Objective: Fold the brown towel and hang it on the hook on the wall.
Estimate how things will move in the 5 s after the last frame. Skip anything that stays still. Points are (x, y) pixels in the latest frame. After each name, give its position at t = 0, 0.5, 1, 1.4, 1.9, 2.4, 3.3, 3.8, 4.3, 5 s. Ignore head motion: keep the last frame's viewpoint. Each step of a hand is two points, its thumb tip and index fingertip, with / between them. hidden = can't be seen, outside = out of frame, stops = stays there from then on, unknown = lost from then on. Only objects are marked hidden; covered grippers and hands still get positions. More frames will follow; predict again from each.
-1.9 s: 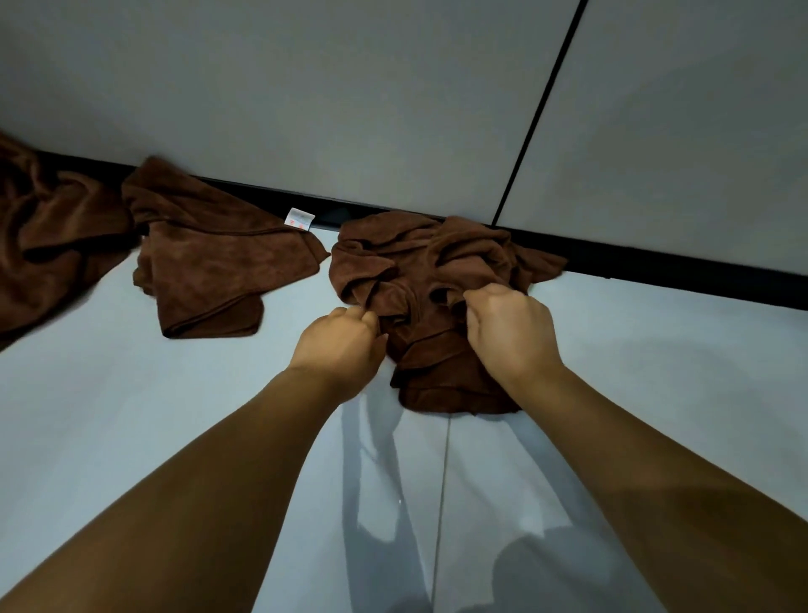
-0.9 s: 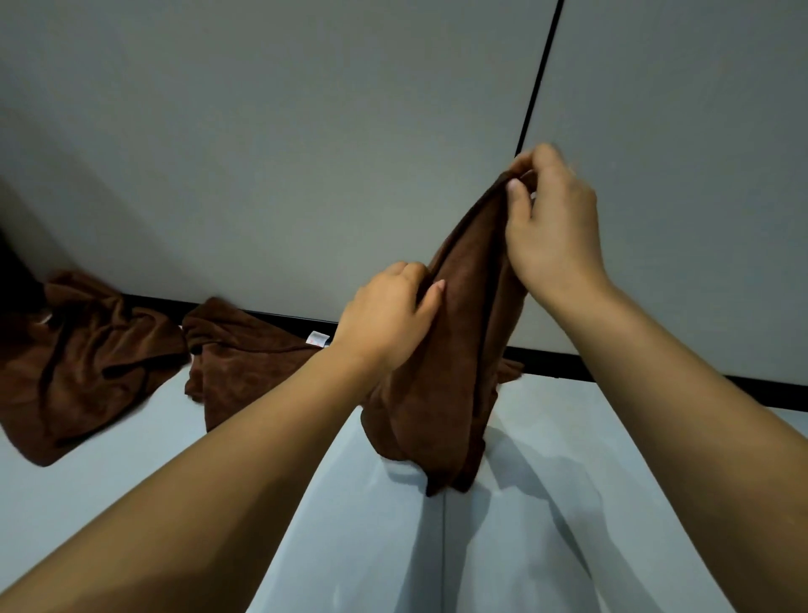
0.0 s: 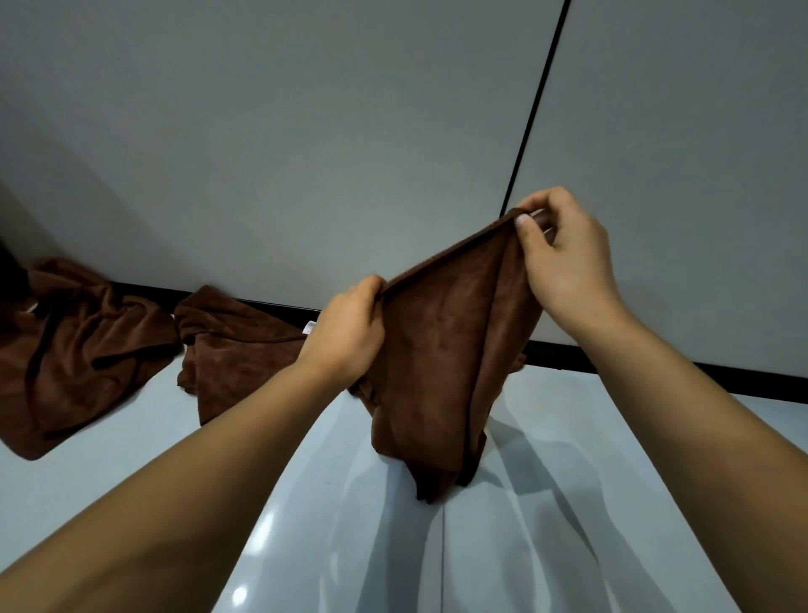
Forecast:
brown towel: (442, 348) (419, 377) (396, 404) (367, 387) (351, 369) (366, 350) (372, 341) (402, 347) (430, 357) (422, 409)
left hand: (372, 297)/(385, 299) (384, 286)/(352, 308) (404, 280)/(367, 300) (352, 264)/(316, 293) (261, 235)/(228, 271) (213, 207)/(182, 250) (143, 198)/(121, 252) (138, 205)/(115, 265) (136, 224)/(120, 283) (362, 271)/(357, 289)
right hand: (519, 208)/(515, 206) (504, 279)/(499, 283) (400, 317)/(397, 314) (392, 324)/(420, 353) (437, 345)/(467, 366) (500, 269)/(541, 300) (628, 279)/(609, 276) (703, 298)/(693, 302) (752, 309)/(741, 343) (520, 274)/(531, 288)

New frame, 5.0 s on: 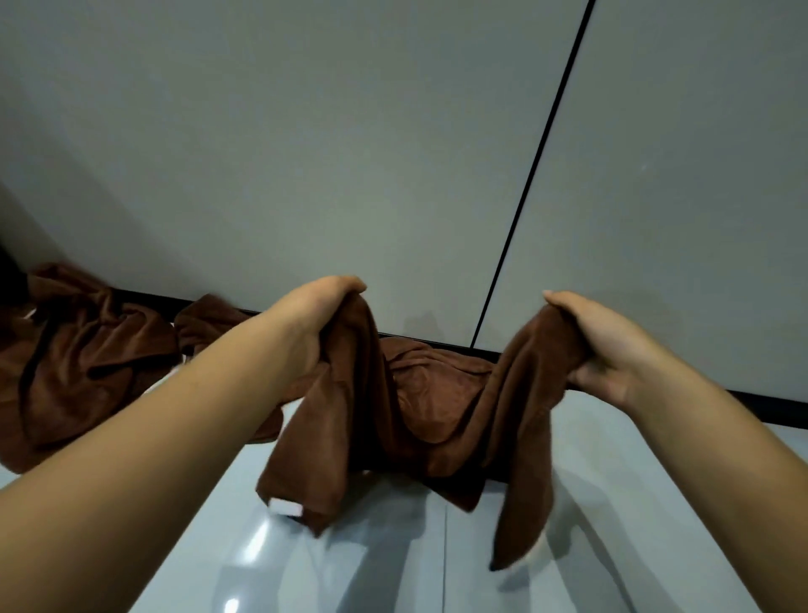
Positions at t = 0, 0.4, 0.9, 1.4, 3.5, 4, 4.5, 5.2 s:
brown towel: (429, 436) (428, 417) (432, 421) (436, 428) (355, 367) (327, 412) (347, 427) (371, 410)
left hand: (370, 288)/(364, 308) (451, 324)/(462, 317) (454, 319)/(478, 308) (473, 345)/(480, 331) (303, 183)/(361, 162) (311, 206)/(365, 189) (289, 214)/(336, 197) (190, 262)/(230, 248)
right hand: (534, 296)/(546, 311) (455, 307)/(442, 327) (466, 301)/(453, 314) (475, 301)/(447, 310) (384, 486)/(420, 494) unknown

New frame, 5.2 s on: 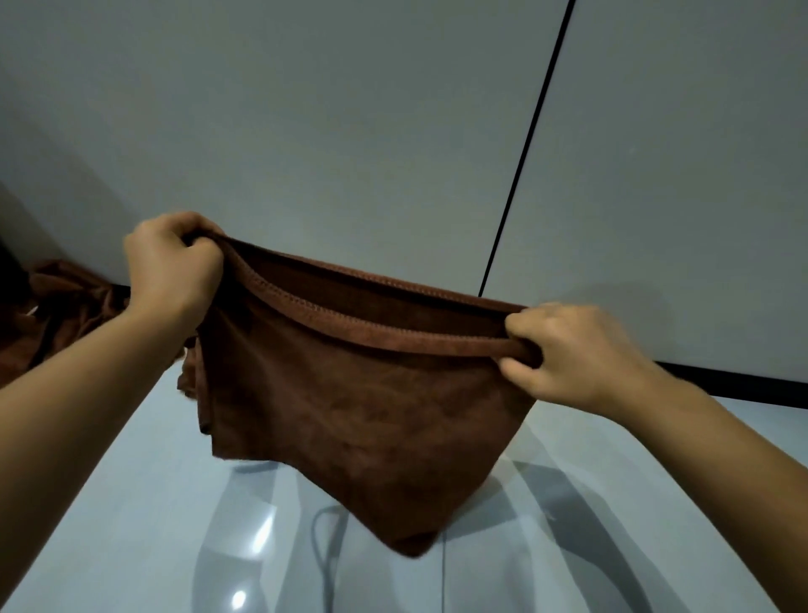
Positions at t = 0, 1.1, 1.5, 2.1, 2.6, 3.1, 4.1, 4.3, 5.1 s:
brown towel: (366, 392) (391, 349) (399, 323) (404, 347) (428, 381) (449, 396) (392, 325) (382, 343) (428, 365)
left hand: (188, 253)/(226, 239) (206, 230)/(243, 209) (215, 209)/(248, 183) (208, 227)/(240, 203) (235, 349)/(251, 351) (462, 295)/(463, 288) (346, 133)/(354, 142) (267, 168)/(275, 187) (289, 311)/(288, 328)
right hand: (502, 355)/(530, 359) (564, 266)/(590, 248) (589, 254)/(616, 254) (592, 248)/(594, 243) (527, 232)/(530, 230) (459, 246)/(459, 241) (470, 347)/(470, 353) (507, 320)/(506, 328) (499, 250)/(505, 248)

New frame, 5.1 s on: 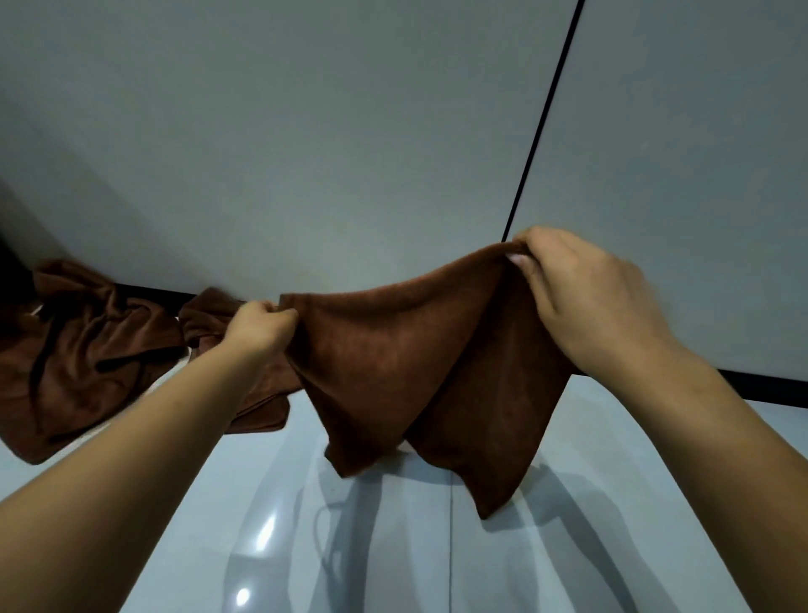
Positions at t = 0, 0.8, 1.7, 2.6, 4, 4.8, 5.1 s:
brown towel: (436, 367) (454, 383) (388, 364) (407, 398) hidden hidden hidden
left hand: (294, 311)/(293, 328) (456, 310)/(417, 327) (387, 254)/(364, 265) (432, 311)/(392, 314) unknown
right hand: (511, 249)/(515, 247) (512, 240)/(513, 239) (448, 279)/(447, 266) (479, 336)/(483, 316) unknown

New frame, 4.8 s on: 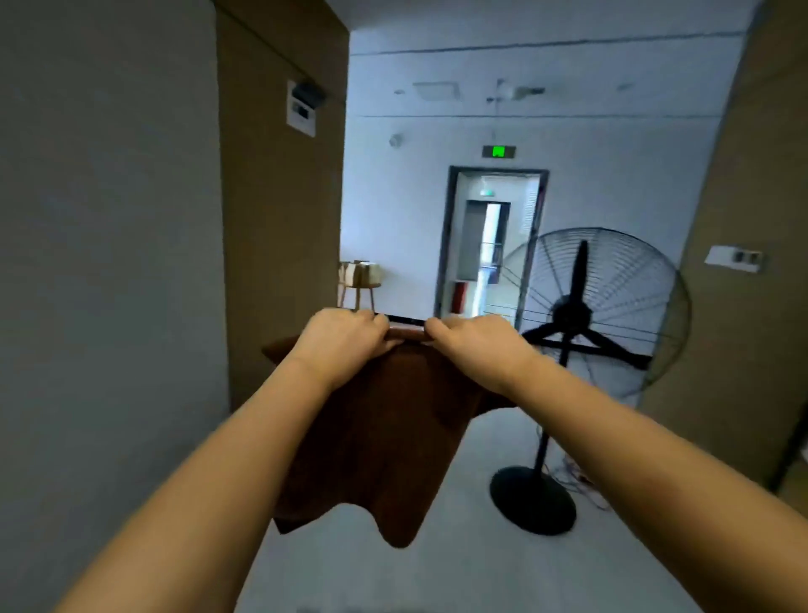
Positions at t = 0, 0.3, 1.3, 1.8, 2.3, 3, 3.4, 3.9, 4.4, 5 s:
brown towel: (379, 430) (790, 451) outside outside outside outside outside outside outside outside
left hand: (405, 331)/(383, 314) (763, 355)/(716, 328) outside outside outside outside outside outside outside outside
right hand: (435, 337)/(427, 324) (800, 367)/(801, 353) outside outside outside outside outside outside outside outside

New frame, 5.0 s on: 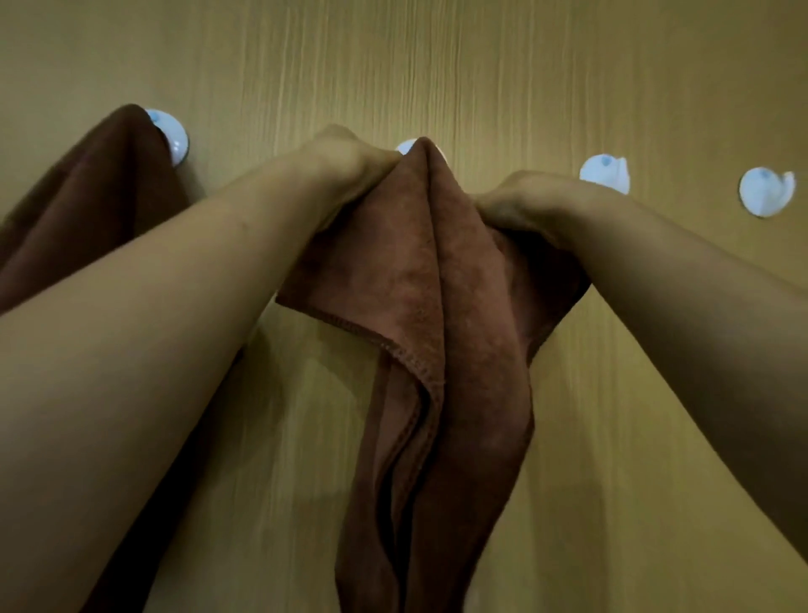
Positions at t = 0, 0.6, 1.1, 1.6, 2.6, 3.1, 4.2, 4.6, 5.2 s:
brown towel: (436, 354) (432, 394) (428, 406) (389, 419) hidden hidden hidden hidden hidden
left hand: (430, 143)/(385, 176) (433, 153)/(409, 203) (382, 228)/(400, 232) (383, 296)/(364, 306) outside unknown
right hand: (433, 196)/(480, 238) (433, 150)/(451, 221) (442, 215)/(426, 243) (452, 283)/(439, 290) outside unknown

